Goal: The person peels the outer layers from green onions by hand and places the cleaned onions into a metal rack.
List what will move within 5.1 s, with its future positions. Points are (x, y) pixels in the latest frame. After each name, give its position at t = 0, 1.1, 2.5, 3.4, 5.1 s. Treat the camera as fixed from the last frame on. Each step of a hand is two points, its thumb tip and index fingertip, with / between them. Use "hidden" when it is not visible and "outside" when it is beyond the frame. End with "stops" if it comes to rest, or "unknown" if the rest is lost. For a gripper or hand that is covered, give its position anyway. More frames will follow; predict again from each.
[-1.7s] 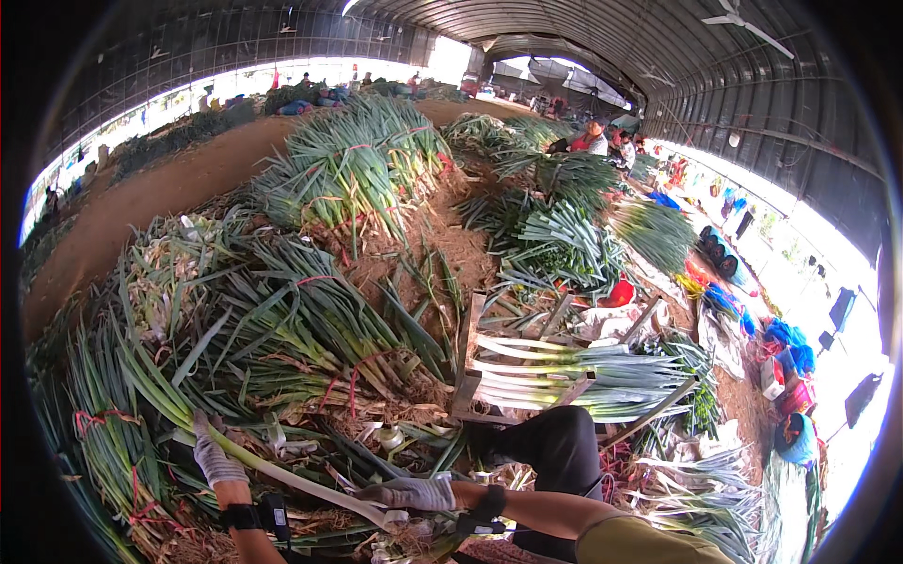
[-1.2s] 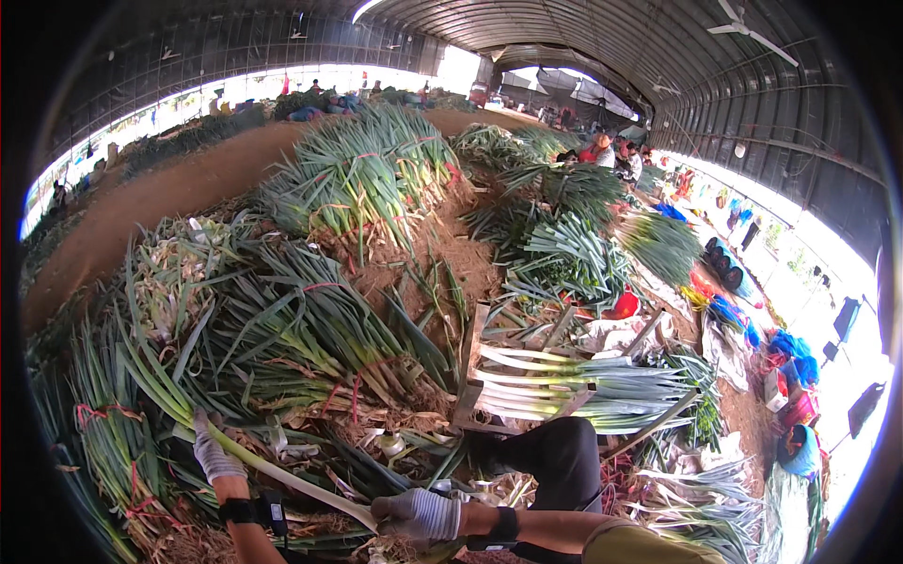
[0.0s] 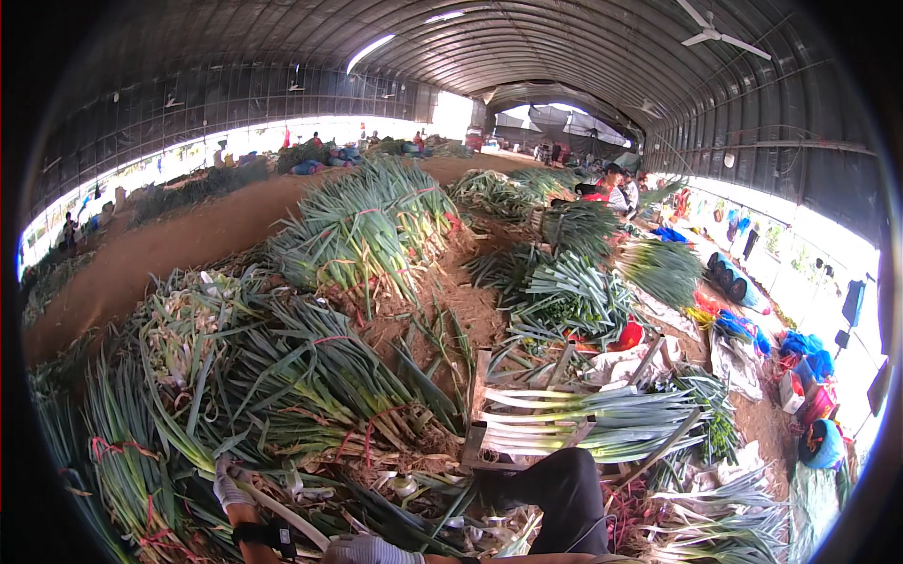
slender curved green onion: (243, 485) (197, 491) (274, 476) (274, 472) (278, 482)
left hand: (221, 452)/(225, 467) (182, 471)/(187, 487) (274, 454)/(267, 433) (276, 457)/(273, 435) (264, 448)/(272, 440)
right hand: outside (438, 562)/(423, 541) (325, 509)/(324, 504) (357, 489)/(360, 488) (380, 490)/(374, 494)

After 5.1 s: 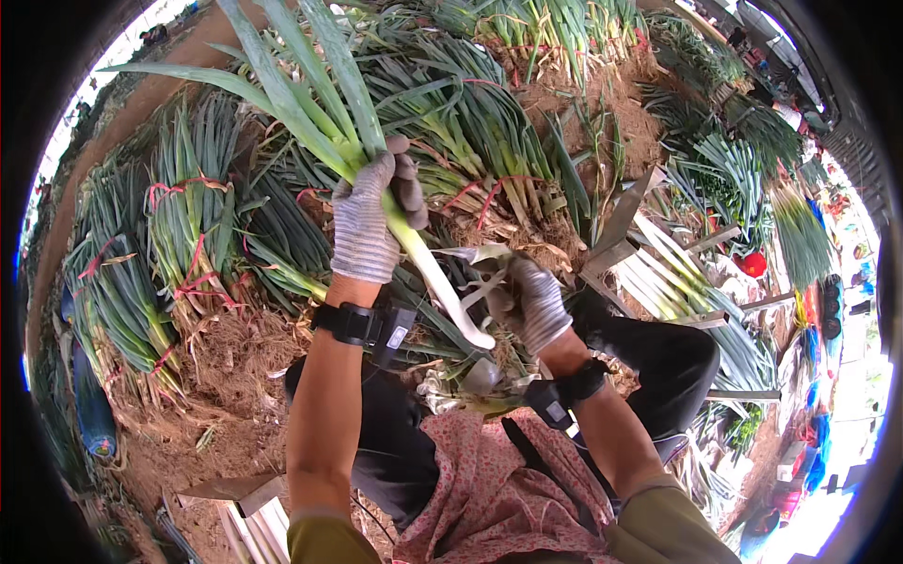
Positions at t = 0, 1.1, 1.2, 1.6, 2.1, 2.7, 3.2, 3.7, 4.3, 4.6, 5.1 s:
slender curved green onion: (387, 209) (366, 186) (376, 185) (373, 197) (347, 202) (290, 201) (298, 200) (315, 205) (319, 206) (352, 198) (430, 225)
left hand: (386, 154)/(403, 147) (372, 135)/(384, 133) (381, 135)/(391, 135) (367, 144)/(374, 140) (335, 150)/(344, 150) (278, 157)/(291, 157) (284, 157)/(297, 156) (301, 166)/(309, 168) (312, 169)/(320, 172) (363, 161)/(369, 167) (443, 183)/(446, 198)
right hand: (510, 262)/(500, 264) (481, 281)/(474, 273) (468, 279)/(461, 273) (458, 268)/(455, 263) (479, 341)/(481, 327) (542, 337)/(545, 319) (617, 276)/(607, 269) (492, 313)/(502, 291) (558, 420)/(555, 415) (591, 381)/(603, 343) (522, 365)/(515, 328)

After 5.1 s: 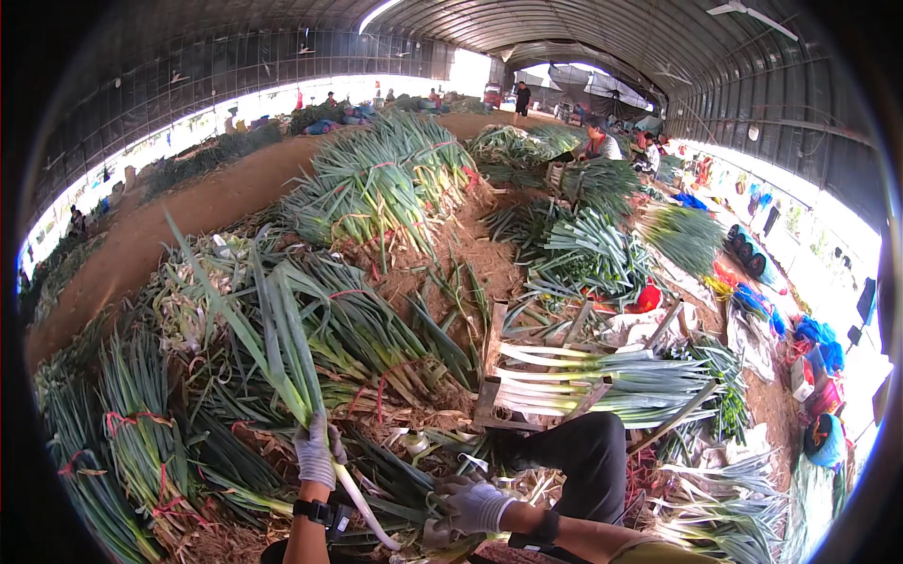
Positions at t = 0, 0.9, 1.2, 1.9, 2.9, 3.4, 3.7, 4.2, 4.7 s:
slender curved green onion: (322, 444) (354, 450) (347, 459) (308, 456) (302, 435) (304, 437) (312, 437) (267, 428) (280, 433)
left hand: (318, 412)/(325, 421) (349, 438)/(344, 418) (353, 447)/(350, 442) (315, 445)/(315, 436) (297, 426)/(303, 420) (306, 421)/(310, 423) (313, 421)/(317, 425) (272, 411)/(269, 413) (288, 417)/(282, 414)
right hand: (450, 516)/(428, 493) (393, 467)/(382, 435) (363, 444)/(355, 425) (326, 449)/(316, 437) (312, 428)/(308, 422) (319, 439)/(320, 429) (343, 461)/(341, 449) (451, 226)/(455, 209) (367, 437)/(363, 399)

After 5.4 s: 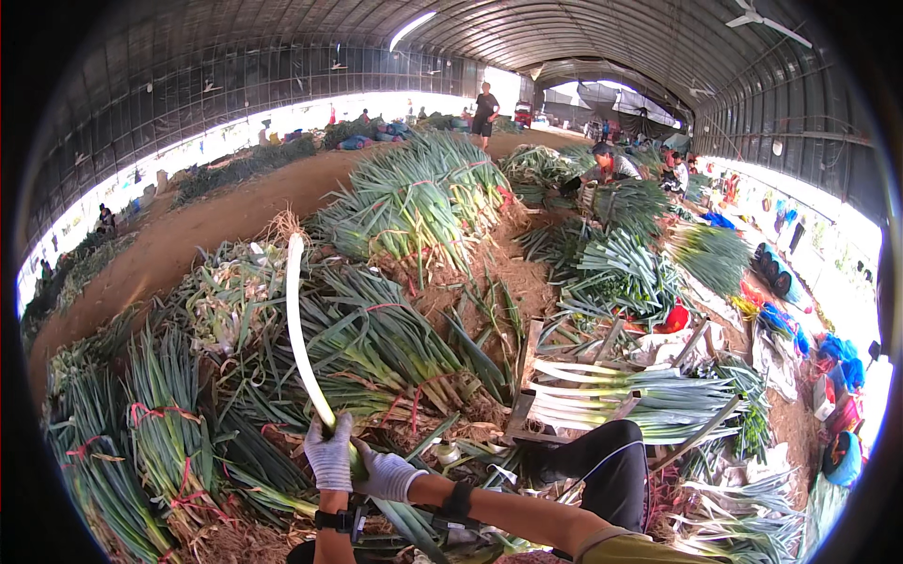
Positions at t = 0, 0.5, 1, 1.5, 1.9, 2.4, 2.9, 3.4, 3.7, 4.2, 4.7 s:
slender curved green onion: (336, 434) (346, 439) (351, 435) (361, 455) (439, 373) (831, 253) (735, 468) (714, 559) (772, 518) hidden hidden
left hand: (346, 415)/(341, 417) (363, 427)/(341, 427) (359, 427)/(346, 427) (347, 428)/(344, 434) (331, 424)/(327, 428) (384, 441)/(368, 450) (419, 502)/(405, 494) (409, 522)/(396, 513) (415, 523)/(401, 513) (385, 490)/(373, 478) (213, 481)/(221, 468)
right hand: (351, 485)/(356, 435) (351, 473)/(354, 443) (354, 477)/(352, 433) (356, 484)/(345, 467) (415, 388)/(410, 382) (819, 243)/(819, 233) (728, 478)/(739, 457) outside/(718, 563) (761, 507)/(782, 483) (546, 446)/(541, 413) (400, 524)/(404, 522)

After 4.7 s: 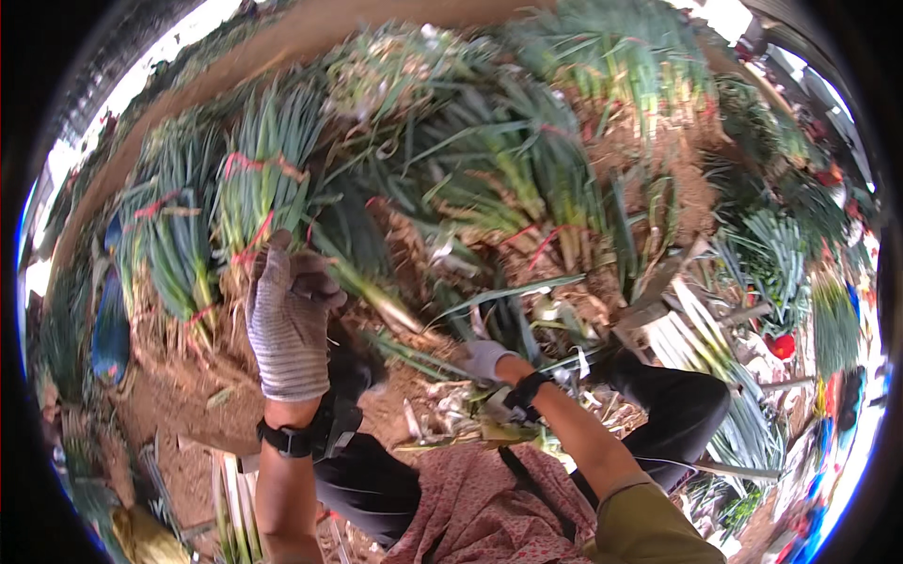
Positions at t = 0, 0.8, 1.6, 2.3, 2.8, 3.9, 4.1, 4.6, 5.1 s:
thick green onion: (364, 288) (344, 274) (462, 293) (444, 274) (392, 278) (417, 290) (436, 299) (438, 318) (449, 303)
left hand: (274, 255)/(295, 239) (261, 291)/(267, 285) (431, 270)/(431, 278) (427, 253)/(459, 243) (407, 249)/(393, 231) (417, 248)/(415, 241) (429, 258)/(427, 250) (443, 282)/(449, 273) (444, 254)/(439, 246)
right hand: (460, 363)/(464, 362) (401, 316)/(406, 311) (531, 383)/(533, 365) (447, 273)/(456, 260) (534, 279)/(553, 247) (482, 371)/(497, 339) (453, 294)/(467, 284) (486, 341)/(495, 353) (452, 345)/(463, 324)

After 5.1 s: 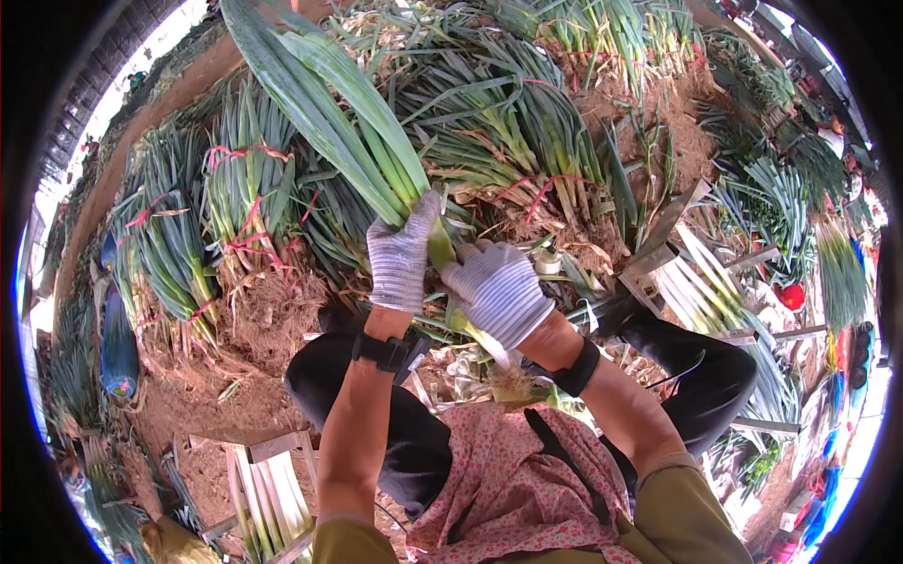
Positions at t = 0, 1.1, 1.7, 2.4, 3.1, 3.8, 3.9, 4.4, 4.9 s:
thick green onion: (430, 233) (327, 231) (311, 228) (307, 229) (300, 234) (309, 235) (303, 236) (304, 242) (298, 249)
left hand: (430, 195)/(426, 189) (276, 196)/(325, 200) (257, 204)/(324, 189) (250, 196)/(310, 190) (258, 211)/(314, 202) (249, 207)/(322, 193) (239, 211)/(314, 190) (240, 213)/(314, 191) (232, 222)/(305, 195)
right hand: (449, 293)/(459, 270) (435, 268)/(441, 254) (434, 314)/(419, 310) (441, 329)/(440, 303) (467, 316)/(479, 309) (433, 314)/(437, 311) (442, 320)/(444, 318) (455, 355)/(446, 349) (455, 356)/(459, 355)

